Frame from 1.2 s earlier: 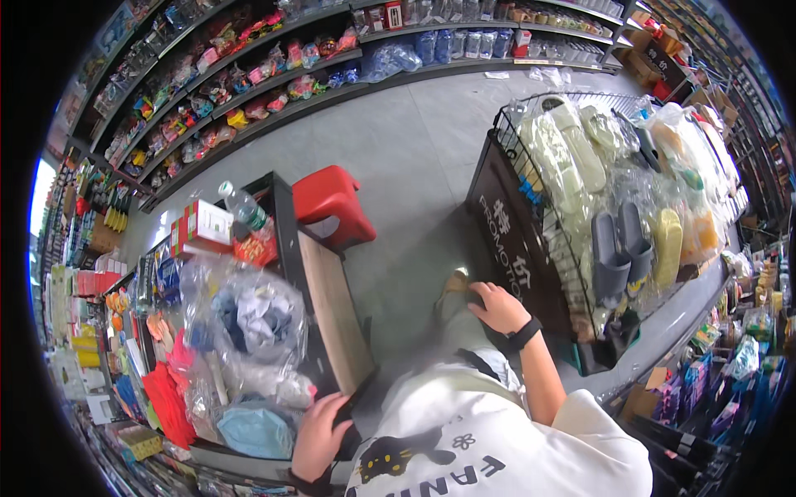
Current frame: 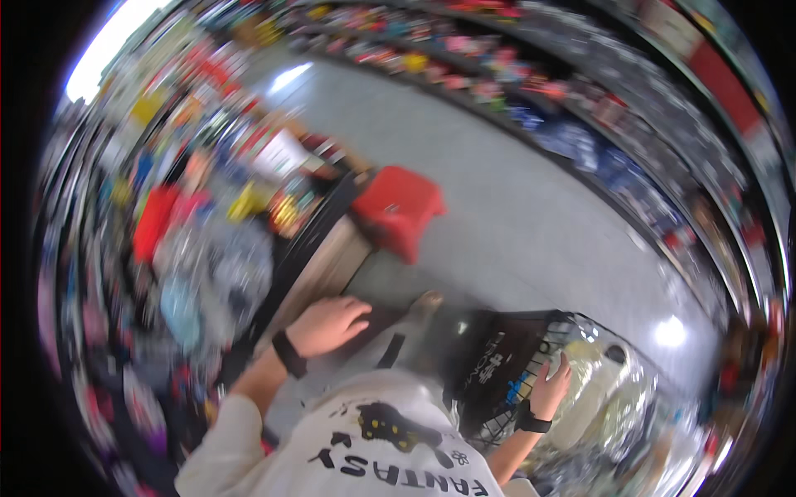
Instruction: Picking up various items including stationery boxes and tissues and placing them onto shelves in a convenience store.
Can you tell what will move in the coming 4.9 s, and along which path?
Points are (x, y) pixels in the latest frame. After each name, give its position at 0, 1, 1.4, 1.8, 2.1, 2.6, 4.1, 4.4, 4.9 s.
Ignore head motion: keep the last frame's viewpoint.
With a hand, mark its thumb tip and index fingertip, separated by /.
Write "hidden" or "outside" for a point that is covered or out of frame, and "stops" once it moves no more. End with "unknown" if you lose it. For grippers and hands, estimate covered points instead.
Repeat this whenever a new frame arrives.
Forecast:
pair of red, green and white boxes: (276, 150) (276, 150) (276, 150) (276, 150) (276, 150) (276, 150) (253, 155) (265, 182) (271, 186)
left hand: (362, 325)/(363, 309) (322, 422)/(319, 408) (379, 370)/(382, 354) (443, 313)/(444, 298) (435, 230)/(430, 219) (448, 128)/(442, 124) (285, 165)/(252, 183) (298, 182)/(253, 207) (297, 184)/(257, 212)
right hand: (542, 359)/(560, 349) (362, 397)/(360, 380) (408, 345)/(413, 327) (489, 300)/(494, 284) (489, 252)/(489, 238) (490, 126)/(486, 121) (274, 149)/(235, 158) (277, 178)/(247, 208) (289, 182)/(248, 205)

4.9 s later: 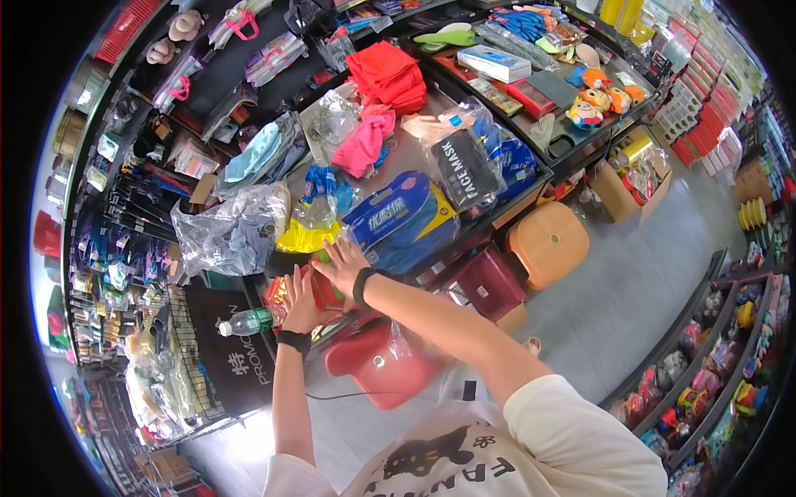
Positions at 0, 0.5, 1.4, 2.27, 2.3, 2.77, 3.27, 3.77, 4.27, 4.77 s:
pair of red, green and white boxes: (323, 288) (314, 281) (322, 278) (338, 274) (341, 275) (350, 293) hidden hidden hidden hidden
left hand: (339, 312)/(306, 264) (320, 302)/(300, 256) (317, 290)/(304, 230) (351, 296)/(323, 239) (350, 296)/(322, 240) (466, 270)/(460, 214) (719, 310)/(736, 299) unknown
right hand: (346, 302)/(314, 255) (543, 332)/(546, 305) (588, 381)/(596, 372) (388, 321)/(374, 292) (391, 323)/(377, 295) (567, 322)/(570, 303) (706, 342)/(713, 332) unknown

